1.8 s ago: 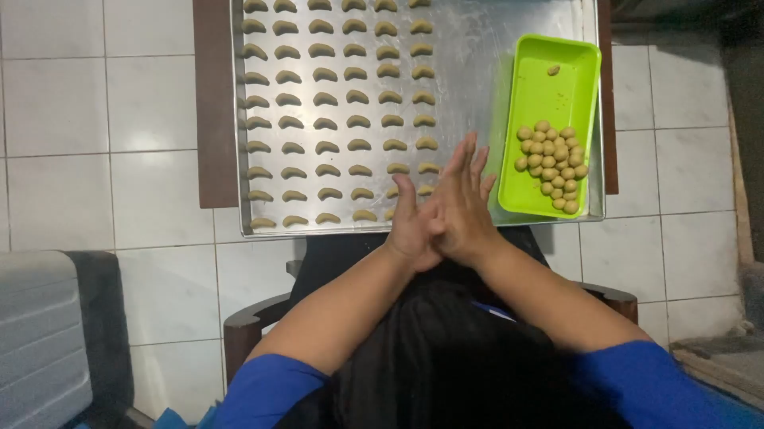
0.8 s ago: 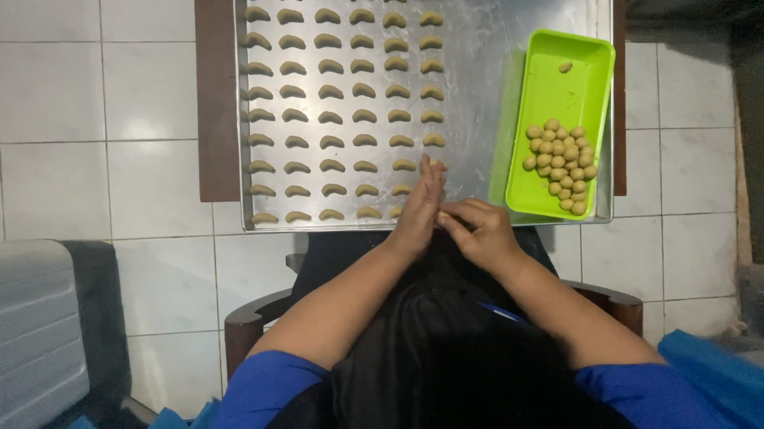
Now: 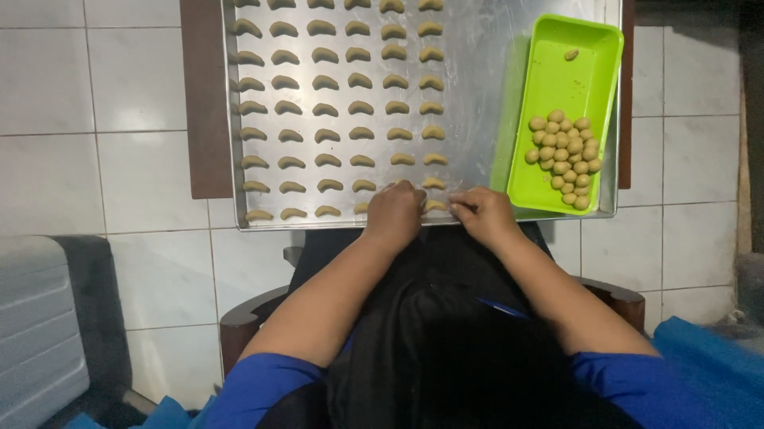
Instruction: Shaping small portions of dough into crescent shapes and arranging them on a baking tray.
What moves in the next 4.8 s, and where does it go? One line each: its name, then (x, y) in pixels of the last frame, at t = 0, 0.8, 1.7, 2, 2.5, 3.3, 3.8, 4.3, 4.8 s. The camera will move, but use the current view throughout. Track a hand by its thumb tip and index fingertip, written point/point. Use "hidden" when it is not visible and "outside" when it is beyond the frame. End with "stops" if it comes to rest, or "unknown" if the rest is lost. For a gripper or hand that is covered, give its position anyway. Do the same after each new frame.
green plastic container: (565, 114) (565, 114) (565, 114) (565, 114) (565, 114) (565, 114) (565, 114) (561, 120) (554, 102)
left hand: (416, 207)/(420, 205) (420, 210)/(422, 207) (421, 214)/(424, 214) (410, 204)/(413, 197) (386, 201)/(390, 190) (391, 202)/(395, 189) (395, 208)/(397, 199) (415, 222)/(416, 224) (412, 220)/(412, 225)
right hand: (454, 207)/(451, 200) (441, 208)/(441, 201) (450, 200)/(450, 192) (455, 191)/(455, 181) (434, 166)/(431, 153) (429, 188)/(434, 189) (432, 209)/(439, 205) (506, 203)/(506, 195) (504, 184)/(494, 181)

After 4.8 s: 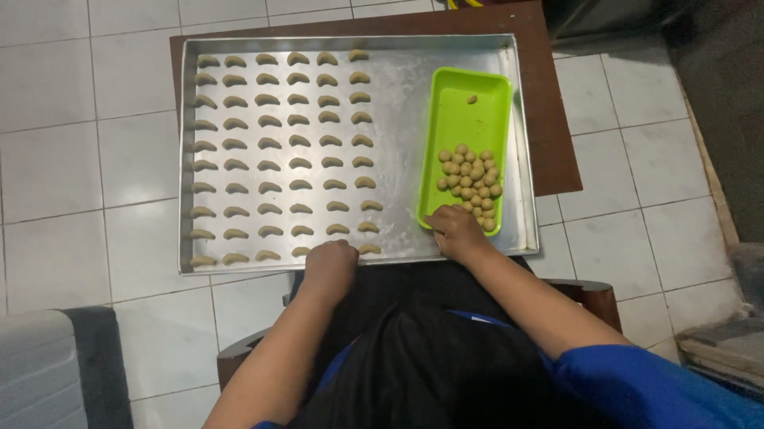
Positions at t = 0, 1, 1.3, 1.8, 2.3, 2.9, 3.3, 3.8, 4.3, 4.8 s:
green plastic container: (466, 151) (490, 155) stops
left hand: (345, 260)/(346, 264) (416, 226)/(400, 202) (408, 154)/(442, 168) (356, 188)/(424, 176) (346, 316)/(360, 205) (366, 250)/(403, 182) (416, 197)/(469, 200) (400, 197)/(460, 186) (388, 190)/(471, 176) (387, 203)/(451, 179)
right hand: (434, 225)/(425, 222) (467, 170)/(463, 165) (427, 209)/(430, 195) (399, 244)/(401, 195) (368, 272)/(396, 188) (386, 240)/(420, 173) (406, 325)/(421, 221) (441, 216)/(479, 150) (400, 308)/(410, 201) (432, 228)/(470, 144)

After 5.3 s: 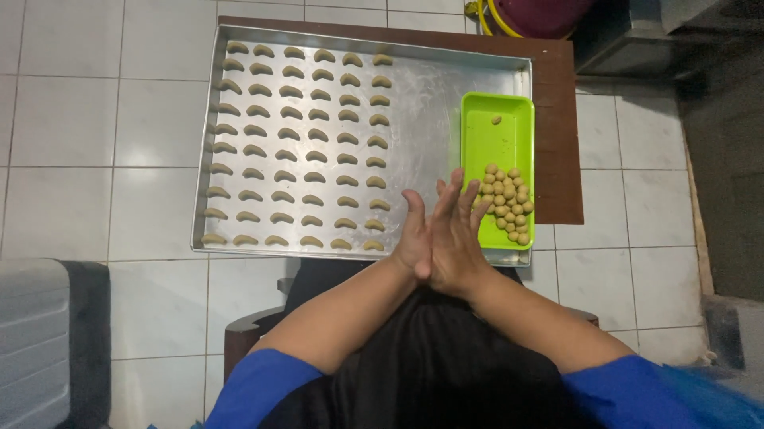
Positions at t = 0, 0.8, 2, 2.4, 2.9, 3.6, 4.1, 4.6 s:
small dough piece: hidden (430, 196) (412, 69) (412, 65) stops
left hand: (393, 193)/(455, 178) (383, 168)/(435, 154) (399, 81)/(397, 68) (401, 76)/(401, 69) (400, 70)/(398, 68) (417, 179)/(417, 172) (420, 145)/(432, 160) (379, 179)/(465, 191)
right hand: (416, 275)/(451, 187) (426, 207)/(431, 186) (415, 71)/(416, 62) (412, 74)/(414, 68) (412, 70)/(412, 62) (484, 170)/(489, 156) (444, 178)/(451, 161) (408, 240)/(423, 186)

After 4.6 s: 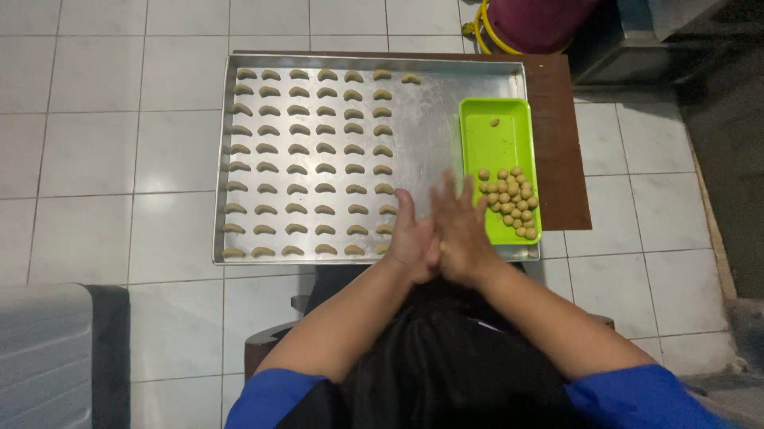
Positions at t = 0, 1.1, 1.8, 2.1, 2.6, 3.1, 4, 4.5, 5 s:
left hand: (389, 182)/(472, 188) (409, 297)/(438, 199) (400, 210)/(463, 207) (401, 213)/(450, 204) (388, 221)/(443, 199) (390, 207)/(460, 204) (432, 220)/(426, 200) (392, 204)/(389, 191) (393, 204)/(390, 197)
right hand: (421, 239)/(432, 187) (419, 292)/(441, 206) (402, 328)/(415, 230) (404, 319)/(425, 223) (429, 243)/(467, 175) (409, 258)/(441, 192) (431, 254)/(431, 252) (430, 248)/(429, 241) (421, 252)/(420, 243)

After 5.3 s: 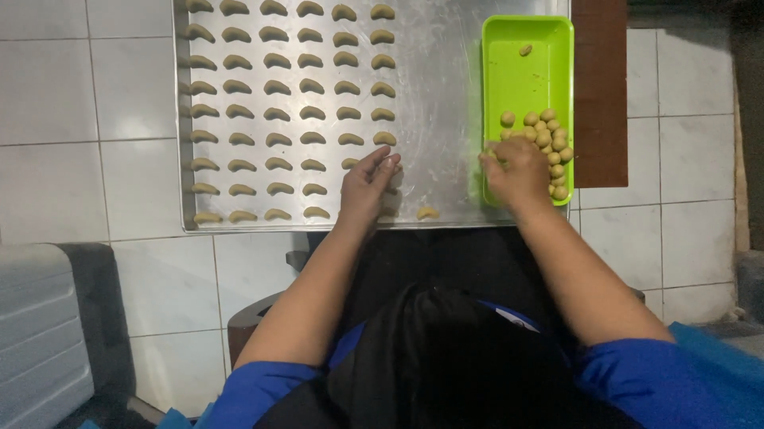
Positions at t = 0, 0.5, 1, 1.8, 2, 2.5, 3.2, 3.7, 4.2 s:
small dough piece: hidden (460, 141) hidden hidden hidden hidden hidden hidden (441, 209)
left hand: (391, 159)/(386, 148) (390, 125)/(402, 125) (384, 150)/(456, 145) (422, 228)/(471, 118) (405, 150)/(487, 153) (410, 155)/(490, 148) (404, 160)/(467, 142) (405, 166)/(471, 134) (377, 164)/(444, 146)
right hand: (479, 158)/(489, 149) (454, 145)/(462, 126) (409, 275)/(398, 183) (419, 232)/(461, 144) (429, 186)/(482, 120) (405, 283)/(448, 167) (408, 279)/(452, 165) (436, 197)/(495, 125) (441, 229)/(454, 189)

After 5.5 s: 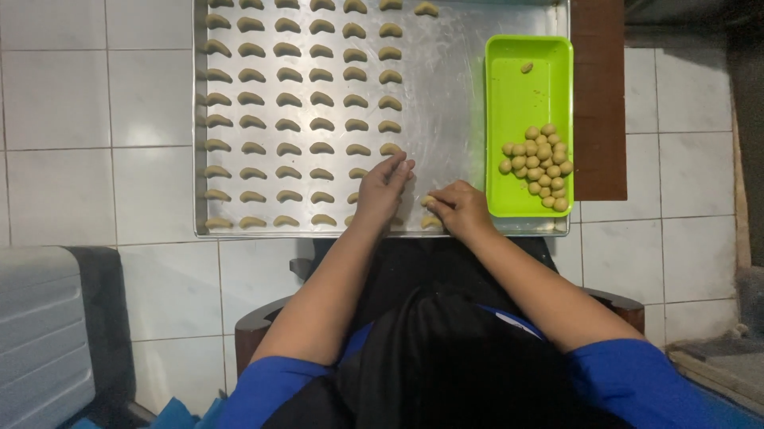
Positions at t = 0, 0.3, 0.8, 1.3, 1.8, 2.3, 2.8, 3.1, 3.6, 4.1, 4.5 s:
small dough piece: (505, 167) (505, 167) (505, 167) (498, 164) hidden hidden hidden hidden hidden hidden (438, 233)
left hand: (406, 160)/(401, 154) (411, 164)/(404, 158) (409, 165)/(402, 158) (412, 157)/(410, 155) (408, 166)/(481, 172) (394, 176)/(478, 155) (404, 288)/(433, 177) (419, 280)/(463, 166) (404, 189)/(464, 168) (399, 178)/(476, 163) (378, 179)/(450, 166)
right hand: (427, 203)/(429, 191) (433, 206)/(437, 189) (446, 214)/(445, 202) (492, 170)/(502, 158) (427, 198)/(434, 142) (417, 245)/(448, 169) (421, 250)/(462, 159) (419, 251)/(458, 167) (435, 217)/(484, 143) (418, 281)/(451, 176) (443, 237)/(454, 201)

